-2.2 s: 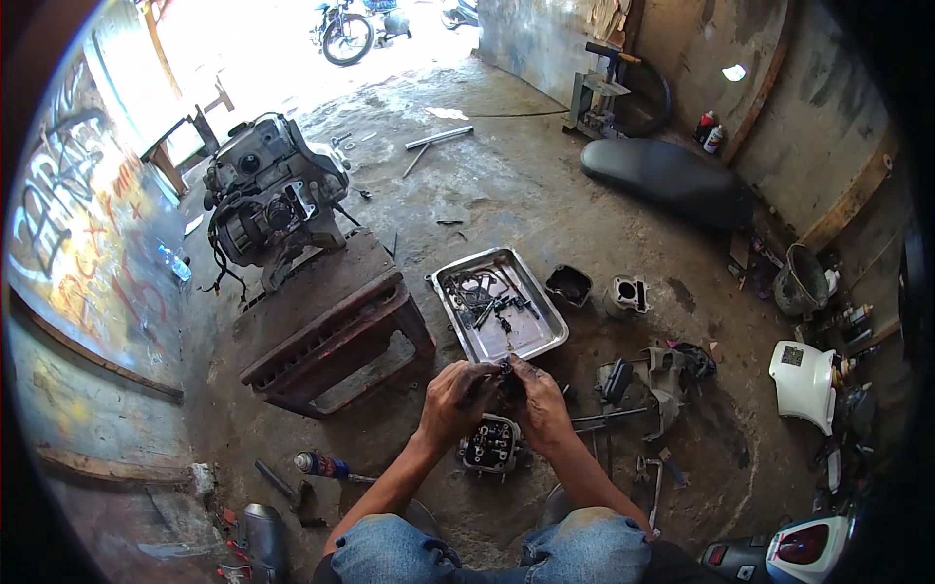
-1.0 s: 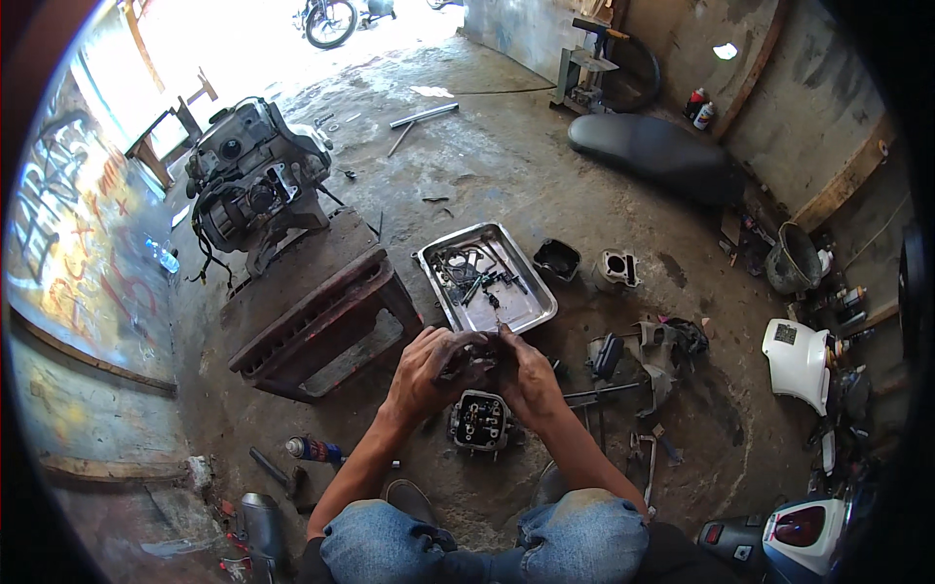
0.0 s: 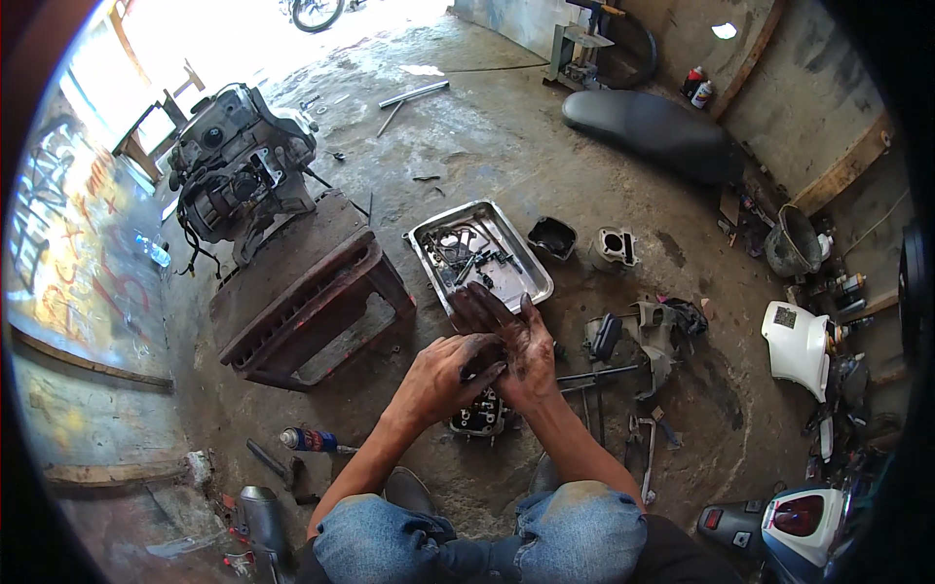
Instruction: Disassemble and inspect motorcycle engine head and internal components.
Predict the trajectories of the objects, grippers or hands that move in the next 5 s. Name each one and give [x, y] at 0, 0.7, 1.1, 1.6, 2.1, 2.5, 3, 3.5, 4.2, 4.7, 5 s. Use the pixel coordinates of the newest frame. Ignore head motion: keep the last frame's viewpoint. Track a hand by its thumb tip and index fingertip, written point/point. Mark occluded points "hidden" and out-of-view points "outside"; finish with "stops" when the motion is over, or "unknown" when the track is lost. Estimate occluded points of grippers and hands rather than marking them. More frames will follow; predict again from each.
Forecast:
dark coiled valve spring: hidden hidden hidden [464, 297] [459, 265] [432, 296] [424, 283] [442, 297] [460, 315] [473, 305] [475, 304]
left hand: [495, 371]/[494, 342] [433, 331]/[438, 328] [467, 306]/[459, 307] [477, 299]/[469, 290] [464, 278]/[455, 234] [461, 318]/[432, 255] [425, 310]/[420, 258] [409, 309]/[435, 265] [447, 318]/[461, 288] [456, 322]/[459, 299] [465, 322]/[459, 301]
right hand: [528, 299]/[473, 289] [493, 366]/[501, 383] [534, 383]/[525, 381] [501, 387]/[496, 384] [514, 293]/[504, 302] [514, 311]/[506, 306] [538, 284]/[531, 265] [531, 312]/[522, 283] [511, 325]/[519, 298] stops

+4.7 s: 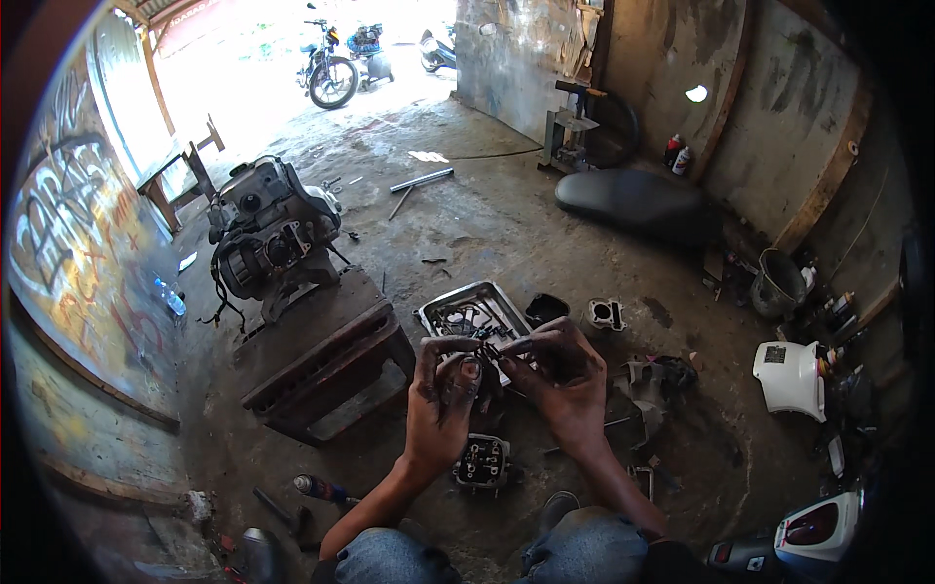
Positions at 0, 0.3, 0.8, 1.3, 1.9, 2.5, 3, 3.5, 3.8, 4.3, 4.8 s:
dark coiled valve spring: [481, 352] [482, 352] [487, 358] [478, 360] [485, 350] [454, 348] [455, 362] [466, 367] [461, 354] [463, 359] [473, 361]
left hand: [469, 364]/[471, 348] [475, 366]/[470, 351] [479, 373]/[470, 351] [460, 360]/[469, 357] [465, 359]/[474, 342] [467, 369]/[463, 342] [471, 374]/[449, 344] [473, 384]/[457, 352] [453, 370]/[455, 347] [448, 366]/[464, 347] [463, 372]/[467, 349]
right hand: [508, 366]/[518, 347] [507, 368]/[519, 346] [502, 371]/[505, 354] [490, 369]/[489, 353] [495, 361]/[495, 343] [542, 399]/[533, 385] [531, 341]/[527, 328] [513, 356]/[514, 337] [513, 361]/[515, 341] [506, 365]/[507, 347] [507, 373]/[511, 353]

